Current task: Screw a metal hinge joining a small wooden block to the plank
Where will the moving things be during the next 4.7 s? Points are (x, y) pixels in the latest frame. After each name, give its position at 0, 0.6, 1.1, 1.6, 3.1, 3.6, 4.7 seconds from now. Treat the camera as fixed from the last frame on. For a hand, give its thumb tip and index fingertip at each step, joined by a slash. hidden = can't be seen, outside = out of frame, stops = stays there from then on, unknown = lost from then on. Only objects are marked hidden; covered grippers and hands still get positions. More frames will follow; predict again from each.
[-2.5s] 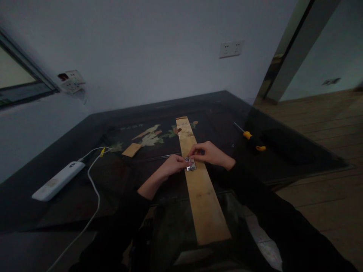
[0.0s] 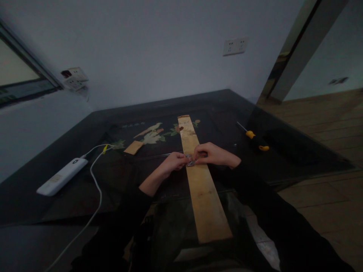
bunch of small screws: hidden (199, 155) hidden hidden (200, 145) hidden (206, 139)
right hand: (194, 164)/(195, 162) (193, 151)/(194, 155) (190, 165)/(191, 161) (190, 166)/(190, 163) (197, 148)/(193, 140) (188, 156)/(186, 154) (202, 137)/(203, 140)

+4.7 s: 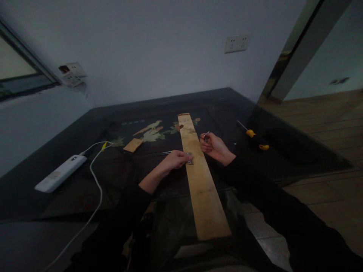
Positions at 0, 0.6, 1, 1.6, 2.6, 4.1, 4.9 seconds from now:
long wooden plank: (199, 173) (199, 173) (199, 173) (199, 173) (199, 173) (195, 165) (185, 155)
metal hinge: (189, 159) (190, 159) (190, 159) (152, 152) (134, 157) hidden hidden
bunch of small screws: (206, 137) (202, 141) (200, 145) (198, 153) hidden (142, 149) hidden
left hand: (195, 157)/(188, 163) (195, 157)/(188, 163) (195, 157)/(187, 163) (156, 151)/(151, 158) (132, 155)/(130, 160) (140, 151)/(140, 149) (149, 153)/(152, 147)
right hand: (202, 135)/(203, 138) (199, 146)/(197, 135) (195, 145)/(192, 138) (191, 149)/(186, 150) (135, 151)/(134, 151) (200, 172)/(200, 161) (181, 176)/(178, 159)

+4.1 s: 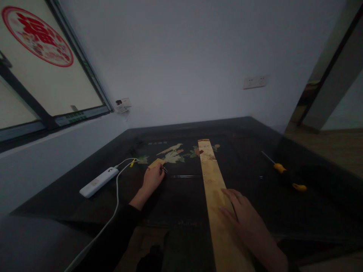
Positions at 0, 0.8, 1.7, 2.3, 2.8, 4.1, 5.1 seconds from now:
long wooden plank: (216, 195) (205, 182) (180, 167) stops
yellow and black screwdriver: (282, 171) (282, 171) (282, 171) (282, 171) (282, 171) (282, 171) (205, 157)
left hand: (163, 171)/(163, 169) (171, 175)/(174, 169) (170, 173)/(172, 166) (158, 168)/(160, 166) unknown
right hand: (222, 205)/(222, 191) (201, 205)/(199, 185) (174, 178)/(173, 165) (175, 192)/(177, 175) (176, 188)/(176, 174) (208, 172)/(207, 165) (208, 164)/(203, 148)

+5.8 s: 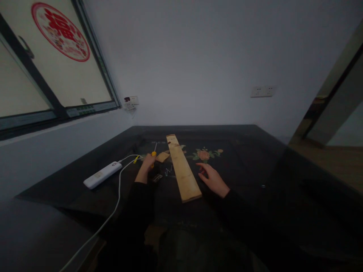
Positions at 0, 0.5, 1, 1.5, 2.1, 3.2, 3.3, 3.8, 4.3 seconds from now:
yellow and black screwdriver: (154, 155) (153, 157) (153, 159) (155, 165) hidden hidden (162, 163) stops
right hand: (200, 174)/(196, 165) (188, 196)/(185, 178) (186, 204)/(182, 183) (186, 204)/(182, 182) (186, 204)/(182, 182) (186, 204)/(182, 182) (185, 204)/(181, 182) (182, 203)/(179, 181) (201, 162)/(200, 149)

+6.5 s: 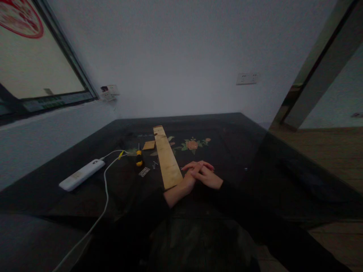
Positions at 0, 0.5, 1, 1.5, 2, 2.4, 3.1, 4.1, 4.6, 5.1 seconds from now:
right hand: (189, 172)/(183, 170) (189, 173)/(183, 170) (189, 173)/(183, 171) (189, 173)/(183, 171) (189, 173)/(183, 170) (189, 173)/(183, 171) (188, 173)/(183, 171) (189, 172)/(183, 171) (190, 170)/(184, 163) (191, 167)/(186, 154)

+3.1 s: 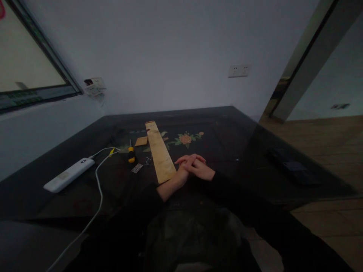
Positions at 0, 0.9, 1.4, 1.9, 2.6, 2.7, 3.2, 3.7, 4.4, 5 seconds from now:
long wooden plank: (160, 152) (160, 152) (160, 152) (160, 152) (160, 152) (160, 152) (159, 153) (160, 154) (185, 153) (204, 157)
right hand: (181, 166)/(176, 165) (182, 166)/(176, 165) (182, 164)/(176, 157) (184, 160)/(179, 148) (186, 137)/(183, 137) (178, 135)/(176, 136) (158, 143)/(159, 140) (159, 146)/(160, 140) (184, 145)/(184, 139) (205, 148)/(204, 143)

